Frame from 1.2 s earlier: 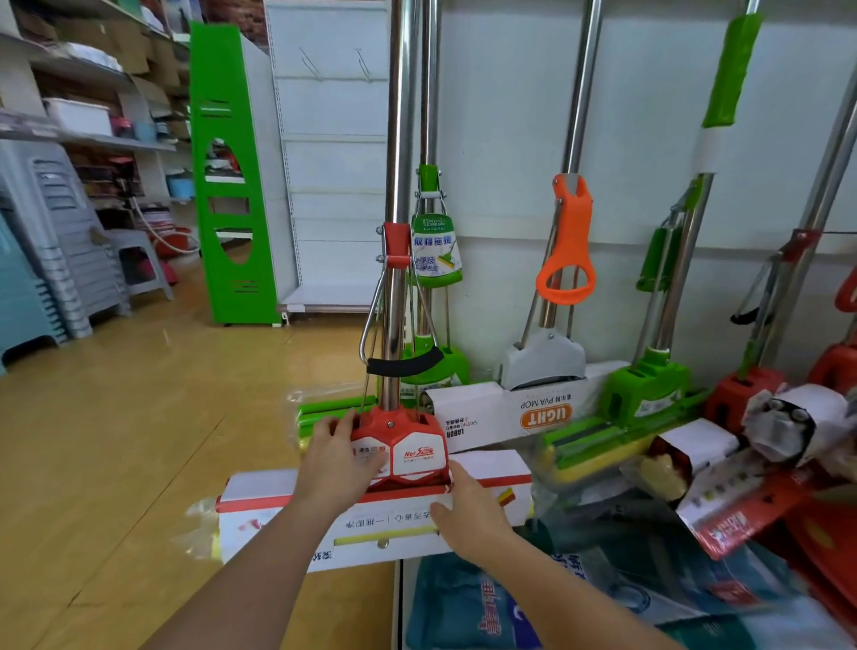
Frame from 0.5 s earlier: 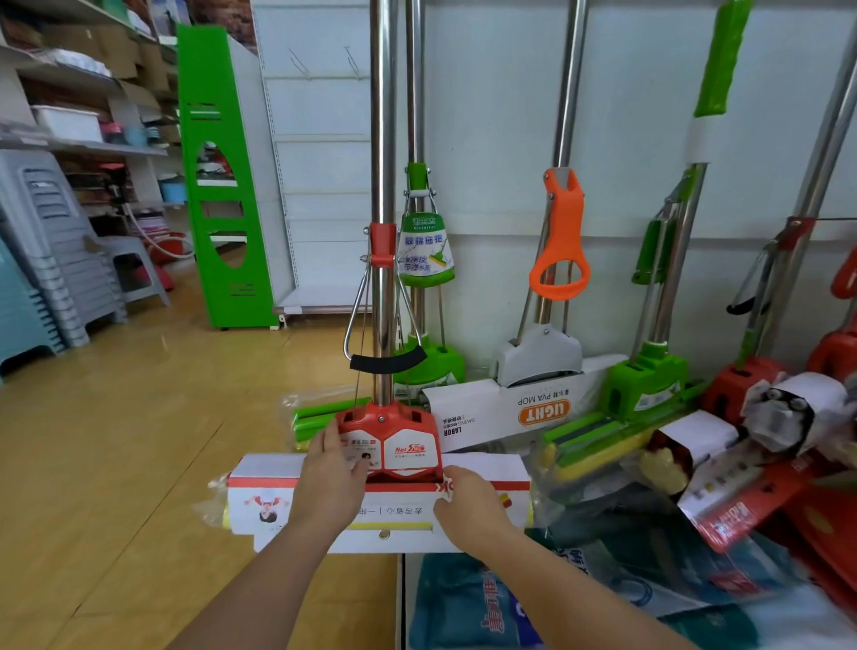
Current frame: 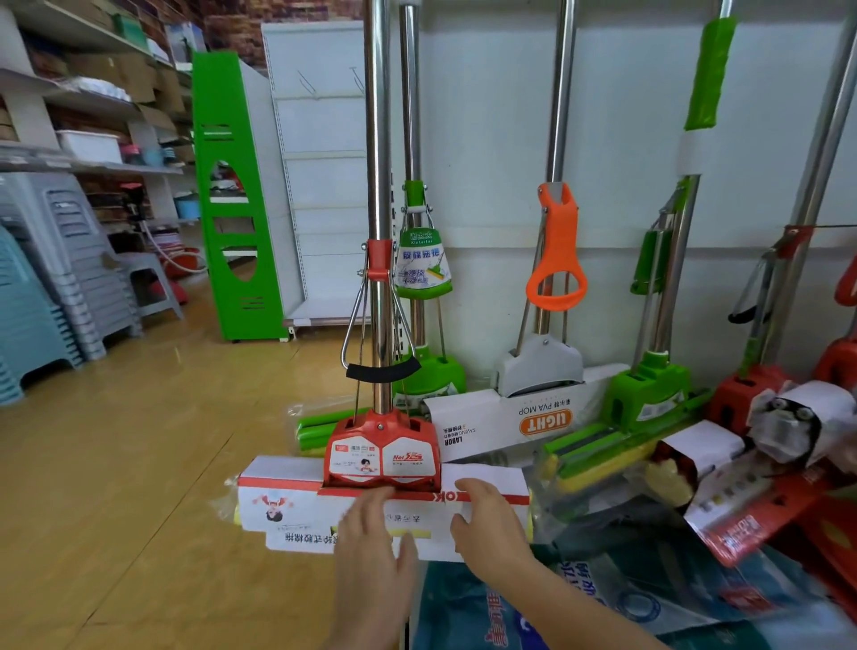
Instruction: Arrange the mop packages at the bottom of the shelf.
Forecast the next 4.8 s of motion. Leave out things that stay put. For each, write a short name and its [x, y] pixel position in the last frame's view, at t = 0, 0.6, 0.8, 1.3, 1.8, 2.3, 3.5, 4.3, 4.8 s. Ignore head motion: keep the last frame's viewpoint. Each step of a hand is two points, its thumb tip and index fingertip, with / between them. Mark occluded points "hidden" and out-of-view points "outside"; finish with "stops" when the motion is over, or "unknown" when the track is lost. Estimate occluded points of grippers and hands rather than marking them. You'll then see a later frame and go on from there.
left hand: [408, 523]/[390, 476] [450, 494]/[437, 449] [440, 492]/[427, 446] [432, 486]/[421, 447] [488, 454]/[469, 411] [582, 401]/[553, 362] unknown
right hand: [452, 506]/[455, 469] [452, 481]/[451, 448] [451, 480]/[447, 450] [451, 482]/[451, 452] [507, 459]/[520, 431] [624, 397]/[632, 384] unknown

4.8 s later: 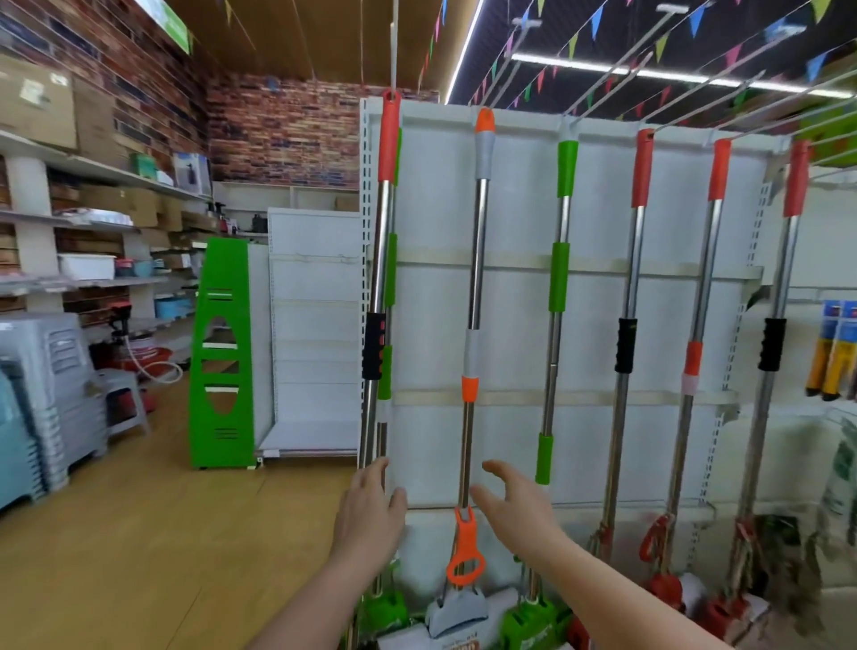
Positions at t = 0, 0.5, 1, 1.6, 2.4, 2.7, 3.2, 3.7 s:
red sponge mop with steel pole, black grip and white cardboard sleeve: [370, 415] [370, 415] [370, 415] [377, 389] [387, 392] [395, 389] [385, 389] [385, 391]
left hand: [400, 478]/[385, 447] [362, 448]/[351, 428] [371, 408]/[360, 391] [379, 417]/[370, 407] [389, 424]/[381, 415] [394, 421]/[389, 412] [389, 419]/[382, 404] [388, 424]/[382, 408]
right hand: [471, 477]/[481, 452] [382, 431]/[392, 413] [371, 396]/[383, 382] [372, 393]/[377, 382] [377, 394]/[383, 390] [387, 393]/[393, 385] [380, 394]/[386, 383] [383, 379]/[387, 379]

